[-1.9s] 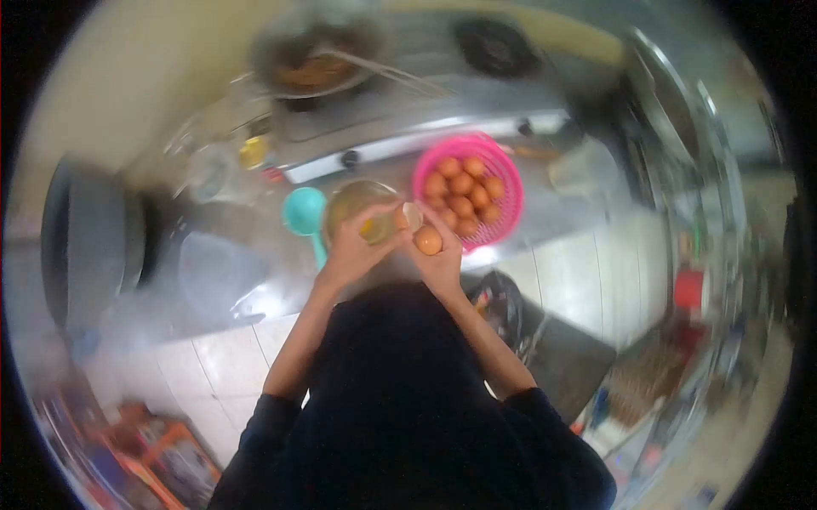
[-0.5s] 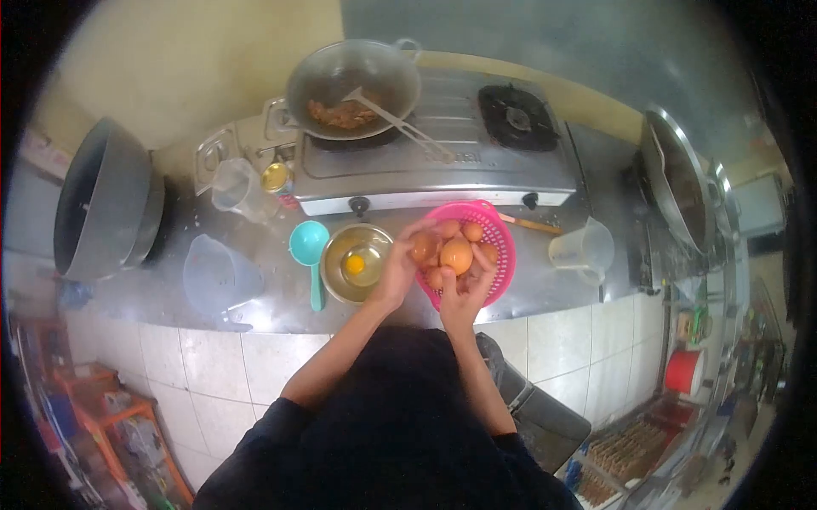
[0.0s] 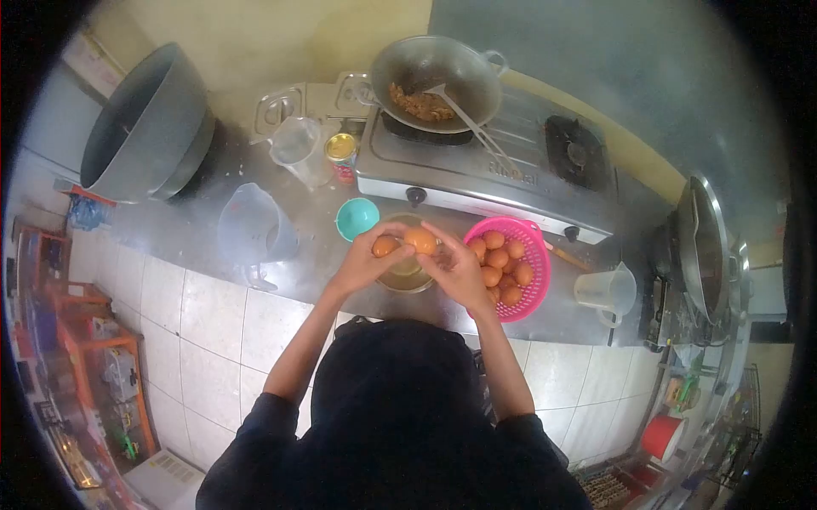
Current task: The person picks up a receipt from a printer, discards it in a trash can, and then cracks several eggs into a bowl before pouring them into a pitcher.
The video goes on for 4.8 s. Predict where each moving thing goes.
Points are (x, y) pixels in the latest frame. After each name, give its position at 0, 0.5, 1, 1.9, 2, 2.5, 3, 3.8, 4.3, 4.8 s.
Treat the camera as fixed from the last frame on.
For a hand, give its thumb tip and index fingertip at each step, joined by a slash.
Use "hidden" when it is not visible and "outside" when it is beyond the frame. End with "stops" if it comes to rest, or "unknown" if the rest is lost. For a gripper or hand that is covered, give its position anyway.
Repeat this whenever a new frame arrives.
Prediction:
brown egg: (420, 240) (406, 245) (444, 282) hidden hidden hidden hidden hidden hidden hidden
brown egg: (384, 246) (402, 257) (421, 270) (485, 267) (480, 263) (473, 255) (399, 238) (375, 240) (385, 243) (406, 244)
brown egg: hidden hidden hidden hidden hidden (493, 268) (426, 240) (404, 242) (405, 242) (424, 252)
left hand: (409, 252)/(408, 230) (396, 254)/(400, 231) (441, 293)/(443, 264) (499, 291)/(494, 272) (499, 285)/(491, 271) (462, 236)/(487, 231) (396, 241)/(404, 210) (393, 251)/(400, 231) (397, 252)/(402, 226) (416, 264)/(430, 236)
right hand: (421, 260)/(424, 227) (411, 256)/(411, 233) (439, 296)/(458, 275) (489, 294)/(502, 270) (490, 292)/(501, 270) (480, 276)/(513, 263) (420, 247)/(436, 225) (403, 255)/(409, 227) (406, 252)/(408, 230) (420, 264)/(433, 235)

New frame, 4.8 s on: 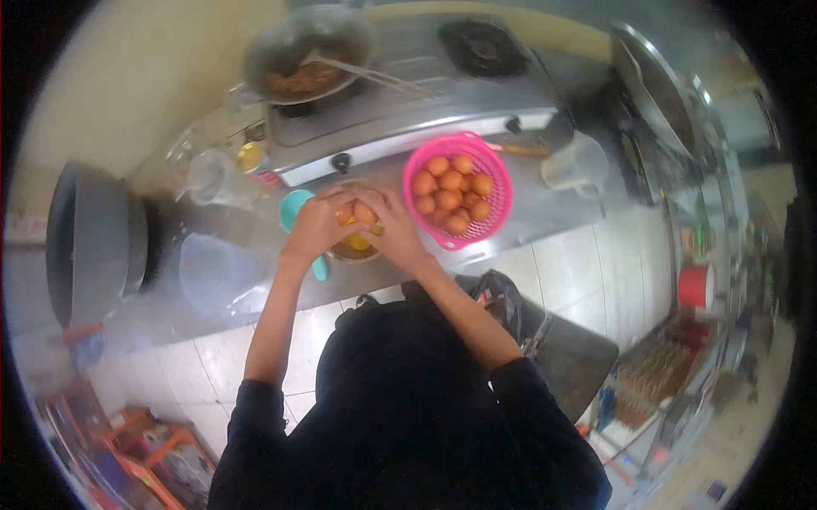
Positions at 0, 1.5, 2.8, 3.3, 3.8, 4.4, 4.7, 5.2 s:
brown egg: (343, 213) (382, 330) (393, 356) (350, 269) (395, 192) (327, 215) (343, 207) (341, 208)
brown egg: (364, 212) hidden (492, 321) hidden hidden hidden hidden hidden
brown egg: hidden hidden hidden (449, 202) (413, 183) (354, 197) (362, 202) (358, 209)
left hand: (362, 227)/(362, 194) (391, 337)/(392, 331) (409, 363)/(409, 358) (346, 264)/(356, 252) (372, 183)/(394, 169) (337, 223)/(314, 187) (343, 218)/(323, 178) (348, 220)/(334, 188)
right hand: (367, 225)/(362, 192) (397, 310)/(401, 301) (488, 319)/(500, 308) (445, 212)/(444, 190) (409, 197)/(419, 167) (349, 208)/(347, 181) (347, 221)/(332, 198) (347, 216)/(335, 193)

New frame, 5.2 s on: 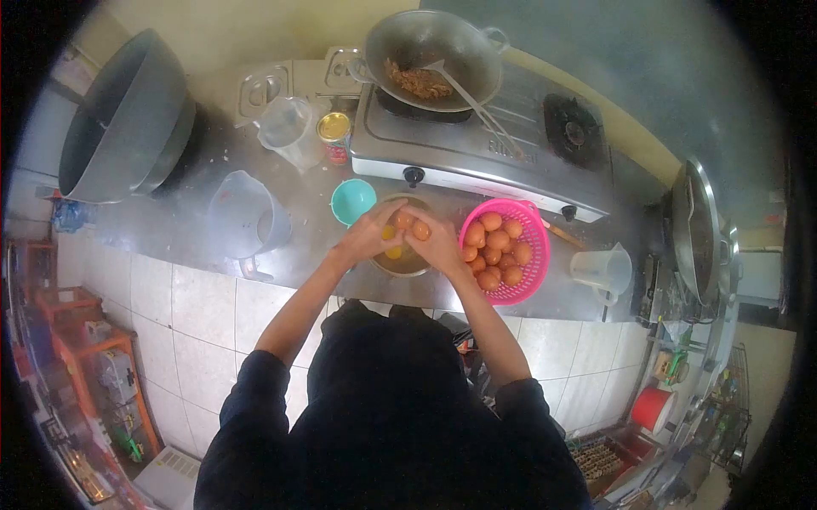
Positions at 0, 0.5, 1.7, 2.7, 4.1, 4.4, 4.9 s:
brown egg: (420, 231) (428, 235) (528, 275) (429, 229) (426, 232) (438, 234) (487, 394)
brown egg: hidden hidden (507, 257) (404, 223) (398, 230) (400, 203) (494, 377)
left hand: (403, 234)/(405, 199) (400, 230)/(406, 198) (503, 236)/(513, 244) (408, 237)/(406, 202) (390, 241)/(401, 213) (407, 219)/(399, 190) (516, 275)/(529, 259)
right hand: (407, 232)/(406, 206) (413, 233)/(423, 206) (509, 277)/(542, 260) (410, 238)/(409, 208) (412, 234)/(407, 213) (426, 233)/(431, 203) (479, 382)/(507, 381)

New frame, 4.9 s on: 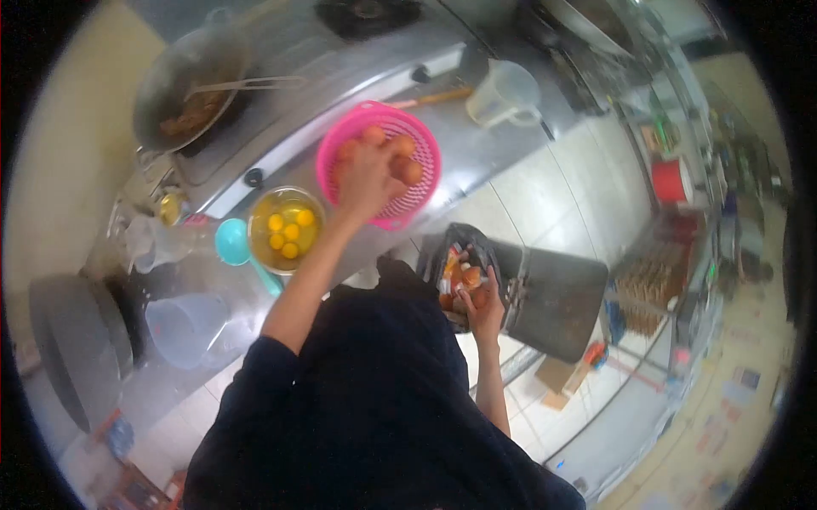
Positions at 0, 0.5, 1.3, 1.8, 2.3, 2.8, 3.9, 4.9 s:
brown egg: (479, 297) (455, 192) (303, 193) (286, 221) (295, 210) (472, 290) (306, 196) (282, 228)
brown egg: hidden (374, 138) (274, 211) (268, 229) (242, 230) (463, 273) hidden hidden
brown egg: hidden hidden hidden hidden hidden hidden (289, 209) (267, 227)
left hand: (399, 177)/(398, 152) (383, 160)/(379, 141) (282, 214)/(265, 179) (278, 240)/(262, 213) (250, 238)/(234, 208) (397, 188)/(389, 155) (269, 203)/(287, 187) (275, 238)/(257, 214)
right hand: (461, 292)/(489, 271) (445, 202)/(458, 176) (298, 209)/(290, 170) (280, 238)/(255, 219) (285, 219)/(265, 198) (451, 284)/(476, 259) (299, 215)/(305, 173) (277, 236)/(254, 220)

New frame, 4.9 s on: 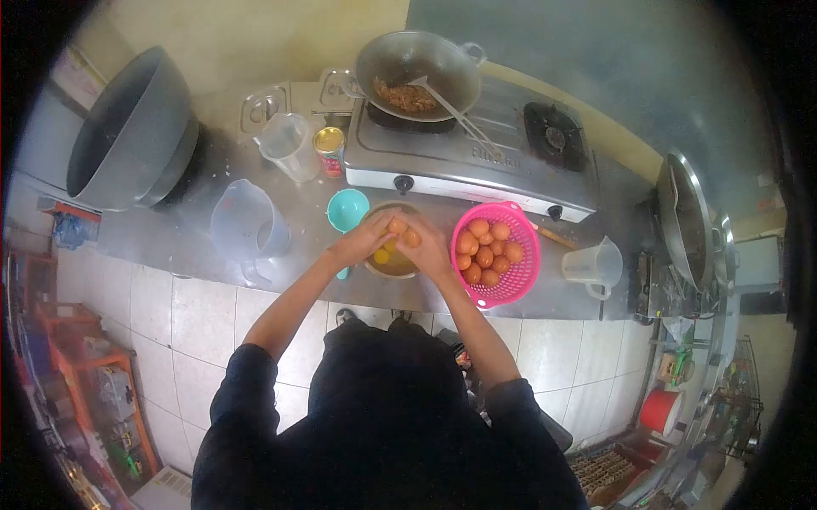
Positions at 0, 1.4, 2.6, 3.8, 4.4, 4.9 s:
brown egg: (398, 226) (398, 224) (407, 251) (482, 385) hidden hidden
left hand: (393, 238)/(398, 210) (394, 233)/(402, 205) (402, 259)/(414, 242) (388, 238)/(387, 229) (381, 225)/(378, 220) (390, 221)/(389, 217)
right hand: (401, 238)/(400, 213) (405, 234)/(402, 212) (405, 251)/(405, 233) (477, 395)/(508, 397) (461, 408)/(480, 412) (471, 402)/(489, 404)

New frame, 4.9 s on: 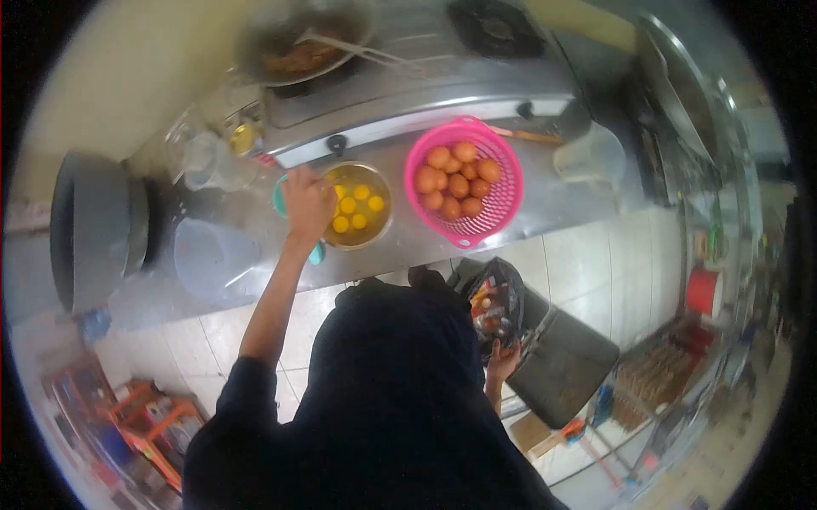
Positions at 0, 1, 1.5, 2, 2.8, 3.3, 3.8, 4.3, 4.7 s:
brown egg: hidden (534, 365) (547, 240) (352, 206) (345, 200) (344, 191) (367, 184) (511, 351) (533, 242)
brown egg: hidden hidden (491, 177) (348, 206) (323, 204) (326, 192) (334, 169) hidden hidden
left hand: (331, 192)/(328, 188) (553, 291)/(571, 283) (507, 181)/(496, 171) (317, 190)/(350, 188) (332, 216)/(320, 184) (333, 205)/(320, 174) (335, 184)/(322, 158) (466, 202)/(473, 178) (467, 176)/(479, 176)
right hand: (498, 341)/(518, 338) (547, 365)/(549, 363) (535, 249)/(559, 228) (355, 225)/(358, 189) (336, 218)/(319, 189) (336, 202)/(319, 176) (343, 187)/(348, 154) (504, 342)/(522, 338) (517, 248)/(545, 231)

